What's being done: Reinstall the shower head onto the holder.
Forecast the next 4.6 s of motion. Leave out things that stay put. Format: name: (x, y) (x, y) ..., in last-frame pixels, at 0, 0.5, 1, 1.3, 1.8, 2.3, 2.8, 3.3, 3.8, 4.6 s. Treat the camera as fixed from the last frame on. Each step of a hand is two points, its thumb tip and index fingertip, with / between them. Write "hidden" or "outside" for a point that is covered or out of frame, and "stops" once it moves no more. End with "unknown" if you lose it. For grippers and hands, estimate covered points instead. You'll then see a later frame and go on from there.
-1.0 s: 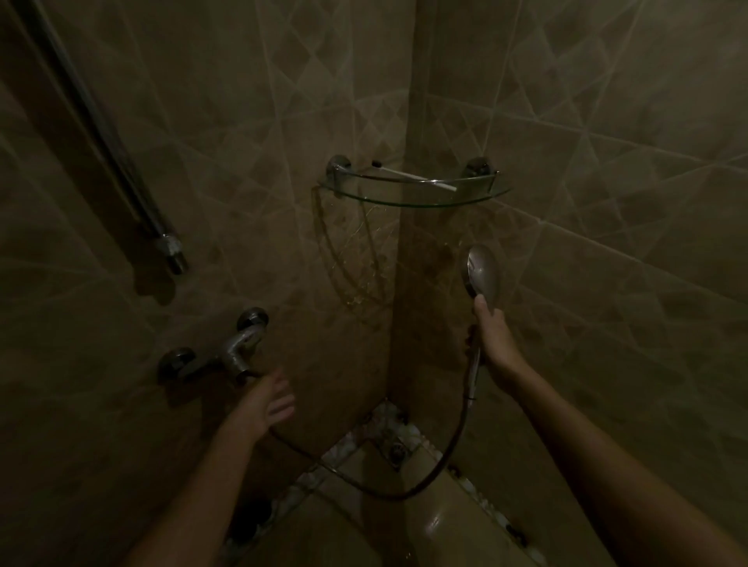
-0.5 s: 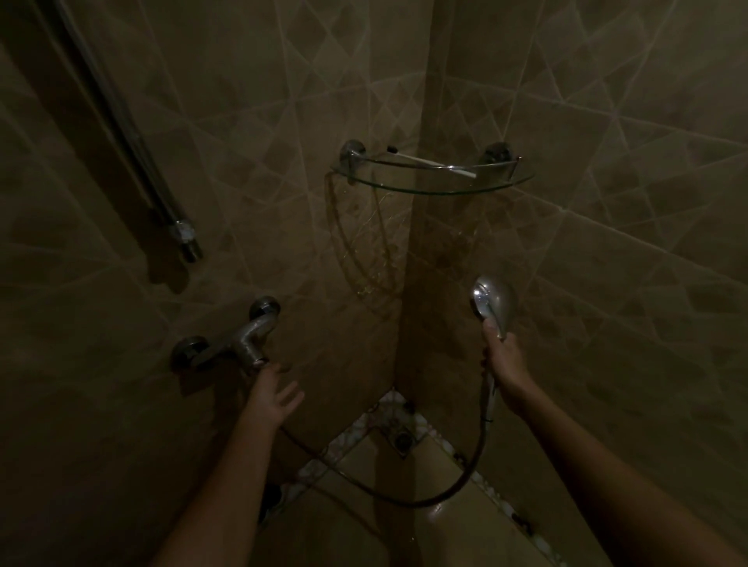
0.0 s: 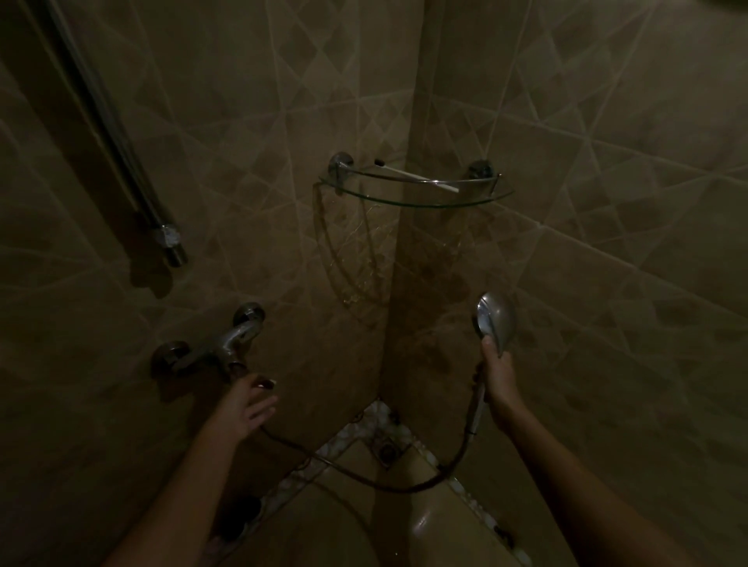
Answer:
chrome handheld shower head with hose: (491, 338) (501, 341) (503, 340) (499, 335) (477, 319) (454, 296) (364, 145) outside hidden hidden
left hand: (258, 376)/(260, 377) (263, 378)/(266, 378) (266, 380)/(278, 384) (266, 378)/(275, 385) (271, 389)/(274, 379) (329, 381)/(326, 370) (363, 277)/(378, 257) (265, 47)/(266, 38) outside outside
right hand: (485, 339)/(479, 352) (494, 340)/(485, 355) (497, 340)/(489, 352) (493, 335)/(484, 347) (475, 321)/(466, 334) (429, 314)/(434, 317) (296, 167)/(320, 172) outside unknown

